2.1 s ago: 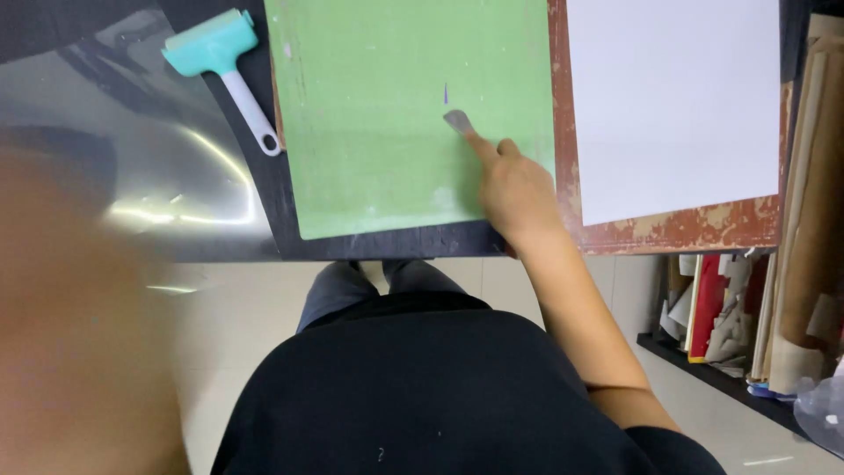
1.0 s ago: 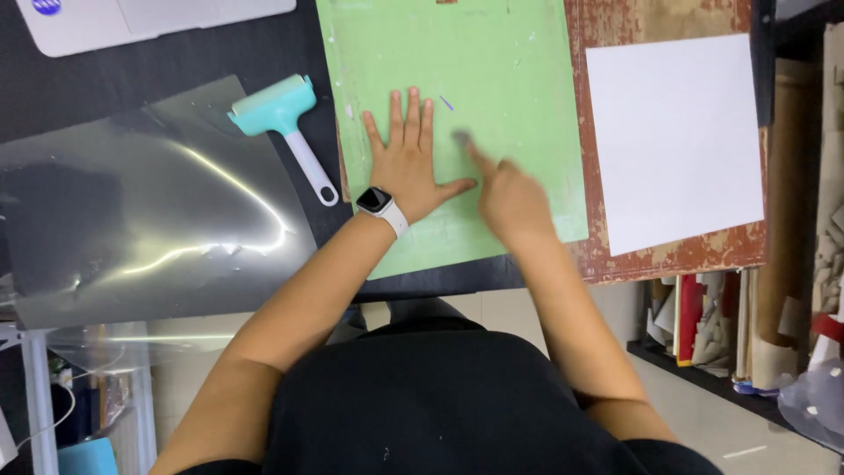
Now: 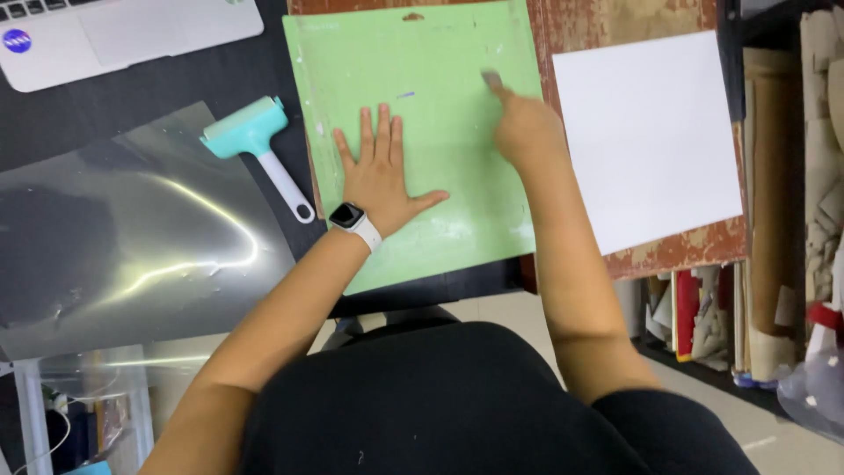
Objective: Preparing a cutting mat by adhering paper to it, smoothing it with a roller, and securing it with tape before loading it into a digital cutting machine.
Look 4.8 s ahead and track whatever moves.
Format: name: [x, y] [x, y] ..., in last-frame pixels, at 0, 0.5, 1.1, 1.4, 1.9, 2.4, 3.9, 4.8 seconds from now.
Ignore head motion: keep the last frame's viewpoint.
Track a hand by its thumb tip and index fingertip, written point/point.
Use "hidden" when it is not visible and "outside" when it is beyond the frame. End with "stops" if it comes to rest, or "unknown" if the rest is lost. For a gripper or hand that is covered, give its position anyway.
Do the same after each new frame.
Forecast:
metal spatula with white handle: [501, 94] [507, 64] [517, 66] [522, 69] [519, 54] [481, 83] [464, 52] [423, 144]
green cutting mat: [422, 142] [422, 142] [422, 142] [422, 142] [422, 142] [422, 142] [438, 142] [439, 140]
left hand: [451, 196]/[397, 115] [450, 198]/[397, 118] [449, 199]/[396, 116] [447, 201]/[397, 119] [448, 197]/[397, 114] [450, 197]/[399, 115] [390, 157]/[350, 99] [397, 193]/[321, 109]
right hand: [524, 128]/[489, 72] [526, 96]/[501, 47] [532, 92]/[501, 47] [535, 93]/[501, 51] [529, 83]/[503, 35] [497, 112]/[458, 62] [476, 69]/[470, 38] [464, 159]/[414, 122]

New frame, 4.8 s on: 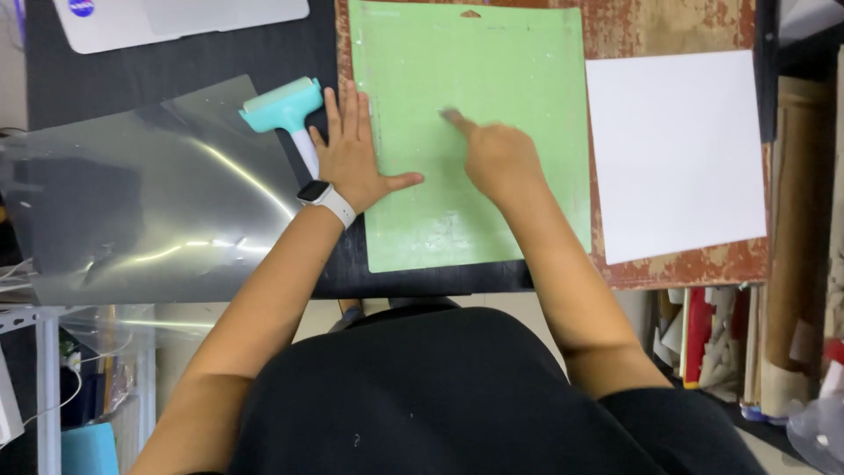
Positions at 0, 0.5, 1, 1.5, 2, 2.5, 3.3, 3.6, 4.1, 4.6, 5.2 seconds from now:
metal spatula with white handle: [464, 125] [450, 67] outside [630, 7] stops
white paper sheet: [678, 154] [678, 154] [678, 154] [671, 153] [664, 207] [807, 250] [564, 186] [552, 200] [532, 122] [472, 127] [471, 123]
left hand: [425, 181]/[360, 92] [425, 182]/[363, 94] [415, 187]/[354, 90] [399, 171]/[359, 85] [453, 206]/[457, 166] [493, 230]/[497, 216] [456, 94]/[441, 84] [411, 71]/[394, 74] [402, 200]/[395, 161] [376, 146]/[363, 114] [375, 147]/[364, 114]
right hand: [496, 151]/[449, 112] [472, 96]/[437, 49] [640, 6]/[635, 12] [741, 201]/[774, 207] [723, 268]/[775, 261] outside [711, 182]/[733, 184] [741, 154]/[749, 183] [605, 211]/[659, 168] [559, 139]/[582, 97] [552, 146]/[567, 104]

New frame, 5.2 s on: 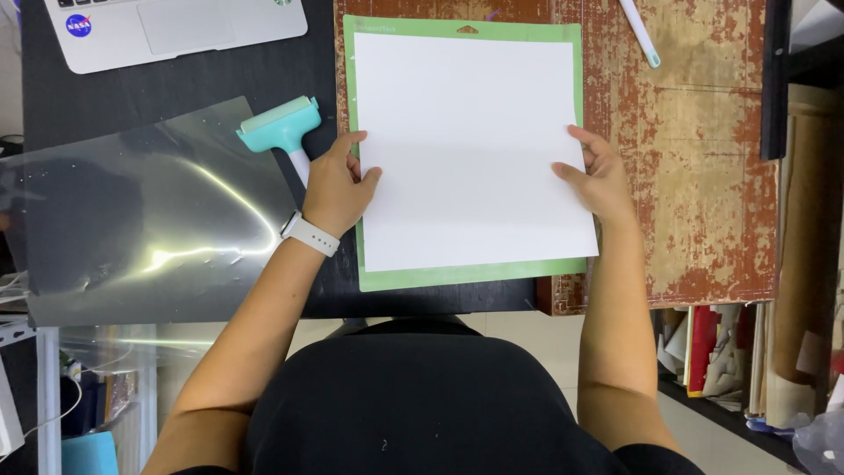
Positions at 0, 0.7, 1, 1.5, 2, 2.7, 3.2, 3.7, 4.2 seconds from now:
green cutting mat: [471, 150] [471, 150] [471, 150] [471, 150] [471, 150] [496, 141] [496, 125] stops
white paper sheet: [471, 150] [471, 153] [471, 155] [483, 152] [483, 152] [493, 141] [493, 126] stops
teal roller with white handle: [293, 148] [293, 148] [293, 148] [293, 148] [293, 148] [291, 143] [473, 221] [354, 9] [526, 241]
left hand: [373, 171]/[362, 138] [374, 173]/[362, 139] [379, 174]/[363, 133] [437, 106]/[426, 60] [437, 99]/[421, 48] [435, 269]/[445, 263] [429, 229]/[438, 237] [427, 229]/[435, 230] [426, 227]/[434, 243]
right hand: [553, 169]/[570, 126] [550, 169]/[568, 127] [551, 175]/[565, 140] [437, 102]/[450, 60] [432, 189]/[448, 138] [299, 160]/[291, 122] [490, 229]/[476, 199] [395, 31]/[384, 7] [537, 245]/[533, 213]

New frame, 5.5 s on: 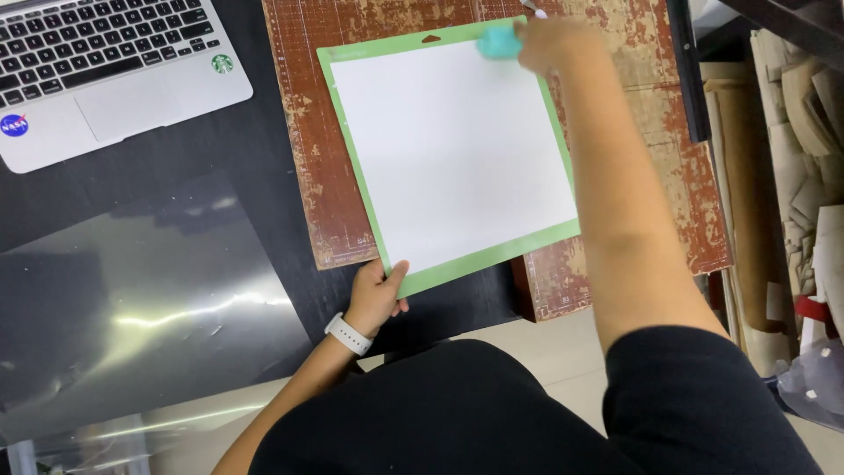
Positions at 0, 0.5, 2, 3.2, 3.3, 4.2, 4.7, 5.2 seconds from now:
green cutting mat: [454, 153] [457, 162] [478, 192] hidden hidden hidden hidden hidden
teal roller with white handle: [509, 50] [558, 237] [660, 221] hidden hidden hidden hidden hidden
left hand: [406, 262]/[411, 272] [411, 260]/[415, 273] [465, 384]/[444, 383] outside outside outside outside outside
right hand: [552, 57]/[512, 22] [558, 250]/[558, 210] outside outside outside outside outside outside

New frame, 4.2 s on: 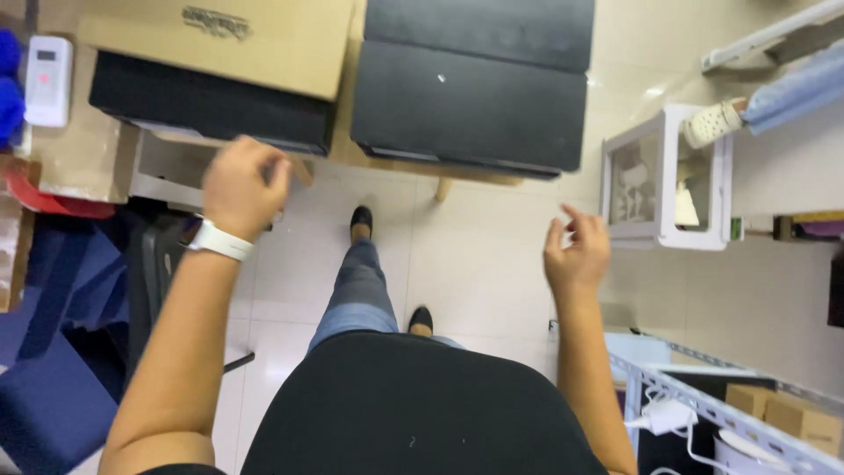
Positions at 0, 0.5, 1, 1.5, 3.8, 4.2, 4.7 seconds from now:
pink and black tape dispenser: hidden hidden hidden hidden [60, 273] outside outside
left hand: [282, 163]/[280, 162] outside outside outside [42, 261]/outside outside outside
right hand: [558, 222]/[563, 206] [503, 73]/[507, 60] [501, 82]/[507, 65] [503, 88]/[508, 72] [501, 72]/[503, 49] [372, 229]/[359, 218] outside

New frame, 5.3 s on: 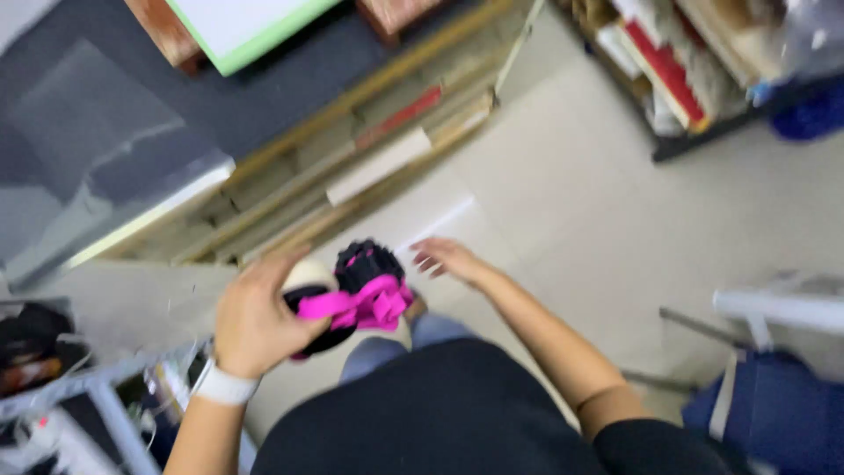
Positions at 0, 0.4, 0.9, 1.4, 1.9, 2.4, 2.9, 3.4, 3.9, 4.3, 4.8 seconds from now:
pink and black tape dispenser: [346, 301] [230, 126] outside outside outside outside stops
left hand: [337, 311]/[312, 247] [234, 140]/[197, 72] outside outside outside outside outside outside outside outside outside
right hand: [422, 248]/[412, 248] [334, 148]/[314, 147] outside outside outside outside outside outside outside outside outside

